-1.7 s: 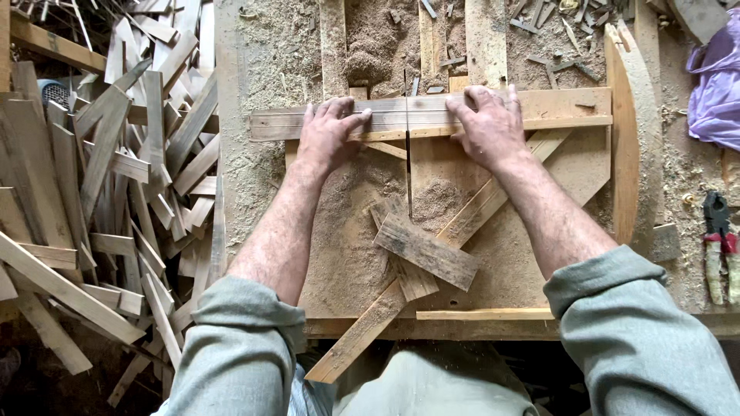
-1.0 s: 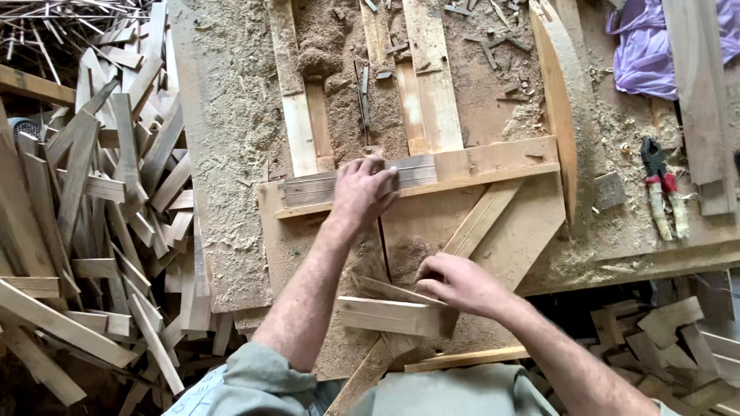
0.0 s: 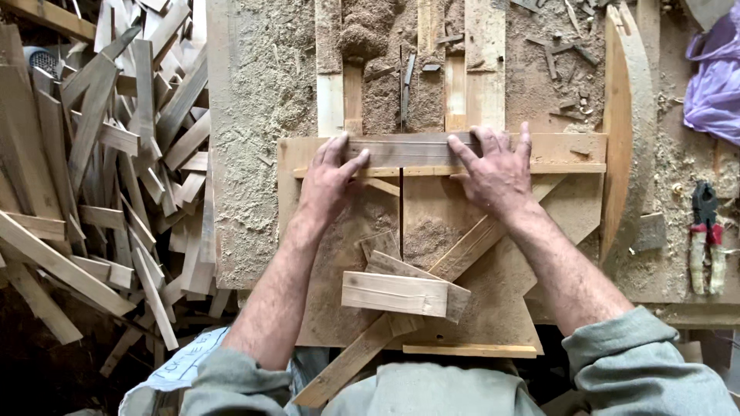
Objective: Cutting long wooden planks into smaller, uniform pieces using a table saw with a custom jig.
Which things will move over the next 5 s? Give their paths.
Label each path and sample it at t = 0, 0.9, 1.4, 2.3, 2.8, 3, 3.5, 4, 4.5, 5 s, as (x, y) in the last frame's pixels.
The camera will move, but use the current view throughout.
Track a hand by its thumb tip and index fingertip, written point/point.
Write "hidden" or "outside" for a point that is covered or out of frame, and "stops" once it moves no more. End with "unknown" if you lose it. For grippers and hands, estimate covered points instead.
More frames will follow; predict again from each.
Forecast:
wooden crosscut sled jig: (439, 243) (440, 265) (426, 256) (426, 256) (426, 256) (426, 256) (426, 256) (426, 256) (426, 256) (391, 271)
grey-brown wooden plank: (407, 150) (371, 176) (429, 264) (472, 360) hidden hidden hidden hidden hidden hidden
short pale wood piece: (394, 294) (394, 294) (394, 294) (394, 294) (394, 294) (368, 295) (271, 392) outside hidden hidden
short brown wood piece: hidden (443, 176) (443, 332) (443, 332) (443, 332) (410, 335) outside outside hidden hidden
short dusty wood piece: (391, 272) (391, 272) (391, 272) (391, 272) (400, 345) hidden hidden hidden hidden hidden
left hand: (360, 188)/(366, 158) (359, 188)/(358, 154) (391, 278)/(397, 263) (414, 352)/(412, 338) (385, 334)/(369, 322) (390, 312)/(380, 314) outside/(304, 386) outside outside (380, 367)/(383, 362)
right hand: (459, 175)/(453, 139) (468, 173)/(468, 158) (444, 310)/(448, 271) (494, 360)/(492, 340) (499, 298)/(495, 269) (411, 316)/(416, 288) outside/(303, 377) outside outside/(403, 401) (738, 243)/outside

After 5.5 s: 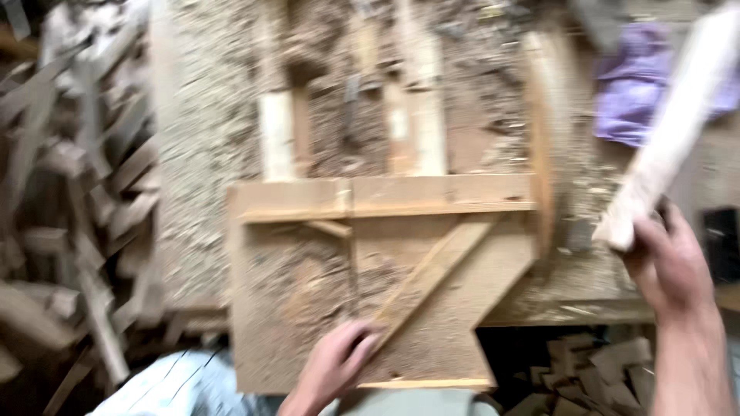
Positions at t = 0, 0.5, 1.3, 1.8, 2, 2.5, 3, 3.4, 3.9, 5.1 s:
wooden crosscut sled jig: (376, 283) (382, 279) (382, 279) (383, 278) (384, 255) (382, 198) (377, 279) (373, 279) (373, 279) (378, 275)
smooth brown wooden plank: (671, 127) (288, 266) (223, 203) (225, 196) (225, 171) (222, 106) (217, 198) (244, 197) (328, 194) (274, 189)
left hand: (377, 339)/(382, 331) (341, 284)/(326, 226) (311, 214)/(325, 191) (321, 234)/(324, 191) (318, 214)/(321, 173) (316, 151)/(321, 108) (304, 230)/(305, 189) (319, 215)/(322, 190) (397, 209)/(396, 191) (304, 213)/(307, 183)
right hand: (627, 223)/(634, 194) (393, 281)/(395, 247) (354, 213)/(353, 201) (395, 221)/(395, 204) (410, 198)/(411, 187) (405, 135)/(408, 125) (356, 188)/(355, 177) (406, 191)/(405, 185) (441, 222)/(444, 200) (391, 204)/(391, 195)

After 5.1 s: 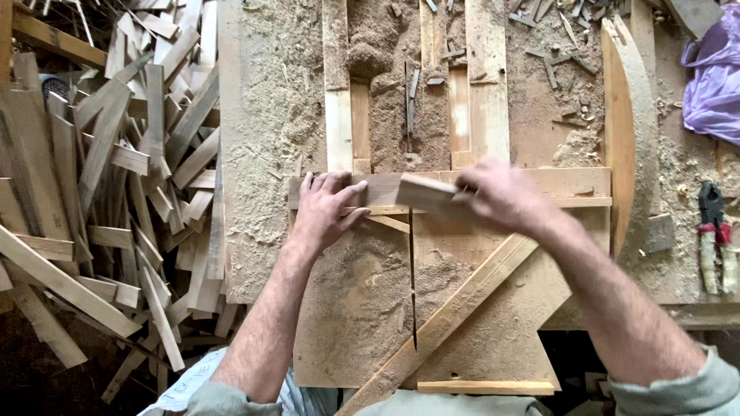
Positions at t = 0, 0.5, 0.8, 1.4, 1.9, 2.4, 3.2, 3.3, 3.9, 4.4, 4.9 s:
wooden crosscut sled jig: (442, 277) (436, 276) (443, 280) (448, 198) (445, 278) stops
smooth brown wooden plank: (347, 191) (448, 187) (435, 186) (429, 106) (392, 186) (454, 262) hidden hidden hidden hidden hidden
striped-grain wooden plank: outside outside outside outside outside outside outside outside outside (379, 229) (298, 259)
short tan wood piece: (437, 196) (388, 336) stops
short wavy-grain wood piece: hidden hidden hidden hidden (451, 186) hidden hidden hidden hidden (427, 332) (427, 332)
left hand: (366, 214)/(369, 184) (458, 204)/(463, 182) (402, 229)/(394, 190) (382, 148)/(383, 120) (393, 207)/(377, 192) (444, 278)/(434, 252) (419, 344)/(415, 323) (423, 345)/(421, 324) (446, 344)/(448, 325) (353, 311)/(395, 251) (292, 253)/(281, 227)
right hand: (456, 205)/(455, 196) (495, 231)/(502, 212) (466, 207)/(459, 169) (471, 128)/(459, 93) (473, 193)/(471, 184) (465, 274)/(464, 252) outside outside outside (561, 381)/(503, 339) (485, 310)/(467, 269)

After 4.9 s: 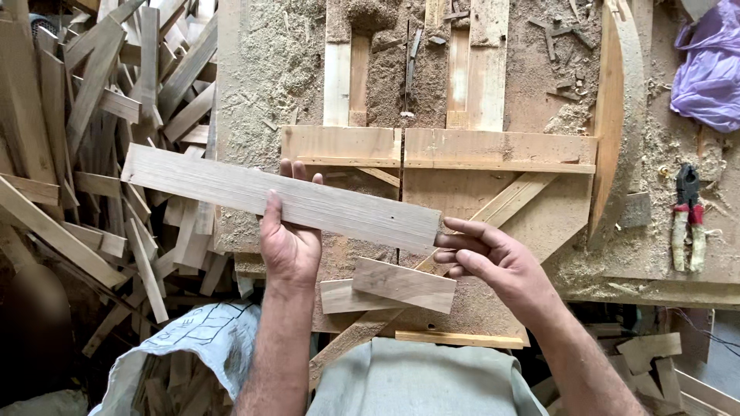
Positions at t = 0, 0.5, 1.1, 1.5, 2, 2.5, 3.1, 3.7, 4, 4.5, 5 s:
wooden crosscut sled jig: (430, 235) (430, 235) (430, 235) (430, 235) (430, 235) (430, 235) (430, 235) (428, 233) (436, 194) (432, 176) (422, 235)
striped-grain wooden plank: (283, 199) (297, 208) (295, 202) (293, 183) (281, 187) (265, 129) (276, 142) (283, 141) (285, 106) (284, 77) (304, 143)
left hand: (278, 192)/(269, 168) (267, 197)/(283, 167) (249, 201)/(293, 169) (275, 190)/(282, 183) (282, 197)/(274, 196) (277, 148)/(267, 147) (349, 165)/(338, 136) (361, 183)/(374, 146) (362, 151)/(376, 112) (364, 120)/(378, 81) (392, 173)/(400, 145)
right hand: (459, 255)/(447, 218) (462, 266)/(458, 226) (441, 269)/(448, 224) (438, 212)/(440, 203) (427, 210)/(437, 185) (397, 171)/(395, 150) (404, 179)/(395, 155) (461, 179)/(463, 162) (467, 147)/(471, 136) (465, 112)/(470, 105) (492, 194)/(488, 188)

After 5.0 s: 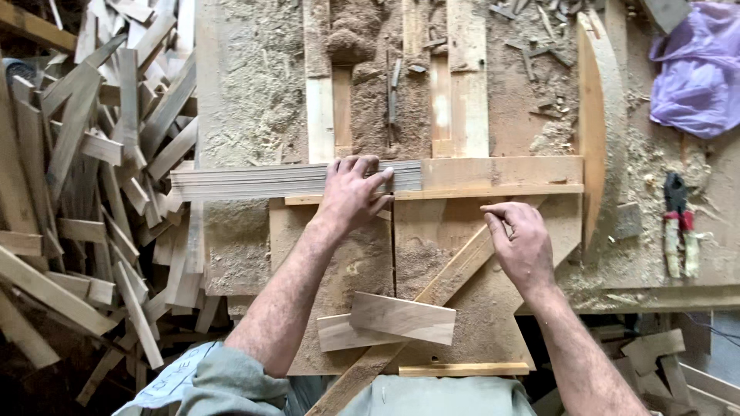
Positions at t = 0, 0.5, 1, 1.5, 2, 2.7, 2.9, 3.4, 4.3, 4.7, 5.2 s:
wooden crosscut sled jig: (422, 266) (422, 266) (427, 263) (430, 190) (426, 275) (424, 272) (427, 272) (430, 208) (424, 247) stops
striped-grain wooden plank: (296, 180) (361, 174) (368, 174) (368, 99) (319, 185) (410, 178) (410, 179) (396, 115) (361, 173) (377, 256) (396, 286)
short striped wood piece: hidden hidden hidden hidden (446, 177) (396, 326) (396, 326) (396, 326) (396, 326) hidden hidden
short striped wood piece: hidden hidden hidden hidden hidden hidden hidden hidden (402, 276) (361, 321) (361, 321)
left hand: (387, 201)/(392, 174) (456, 188)/(456, 175) (349, 210)/(353, 171) (342, 132)/(351, 103) (349, 213)/(353, 185) (442, 199)/(446, 180) (392, 216)/(389, 182) (349, 153)/(356, 120) (348, 178)/(344, 175) (358, 272)/(357, 266) (365, 335)/(365, 336)
right hand: (489, 218)/(484, 212) (497, 211)/(503, 187) (455, 193)/(443, 157) (452, 118)/(441, 85) (463, 182)/(464, 172) (457, 211)/(449, 165) (447, 204)/(438, 166) (450, 131)/(437, 102) (420, 255)/(423, 252) (402, 281)/(405, 251) (392, 283)/(394, 256)

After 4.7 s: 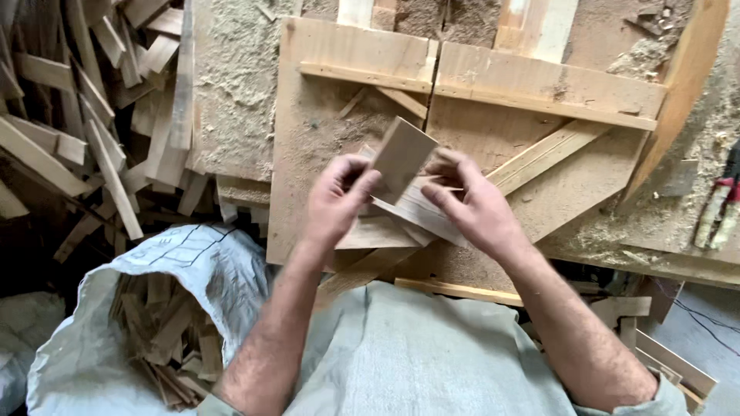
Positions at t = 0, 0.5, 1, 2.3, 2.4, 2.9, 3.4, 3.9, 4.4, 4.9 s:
striped-grain wooden plank: (401, 159) (409, 201) (388, 219) (712, 209) (662, 227) (338, 363) (345, 342) (391, 365) (456, 381) outside
short tan wood piece: (376, 235) (376, 235) (342, 236) (265, 342) (267, 329) (267, 402) outside hidden hidden hidden
short wavy-grain wood piece: (424, 233) (424, 233) (324, 205) hidden hidden hidden hidden hidden hidden hidden
short striped wood piece: (419, 206) (419, 206) (328, 270) hidden hidden hidden hidden hidden hidden hidden
left hand: (377, 173)/(376, 166) (367, 244)/(364, 247) (356, 218)/(351, 216) (240, 320)/(261, 298) (240, 314)/(262, 287) (255, 365)/(283, 335) outside/(178, 399) (220, 362)/(233, 340) (241, 324)/(253, 308) (256, 319)/(267, 301)
right hand: (424, 194)/(432, 161) (407, 196)/(414, 168) (383, 215)/(397, 192) outside/(709, 215) (681, 253)/(678, 234) (353, 374)/(350, 332) (361, 347)/(360, 329) (408, 366)/(401, 351) (470, 395)/(463, 386) outside

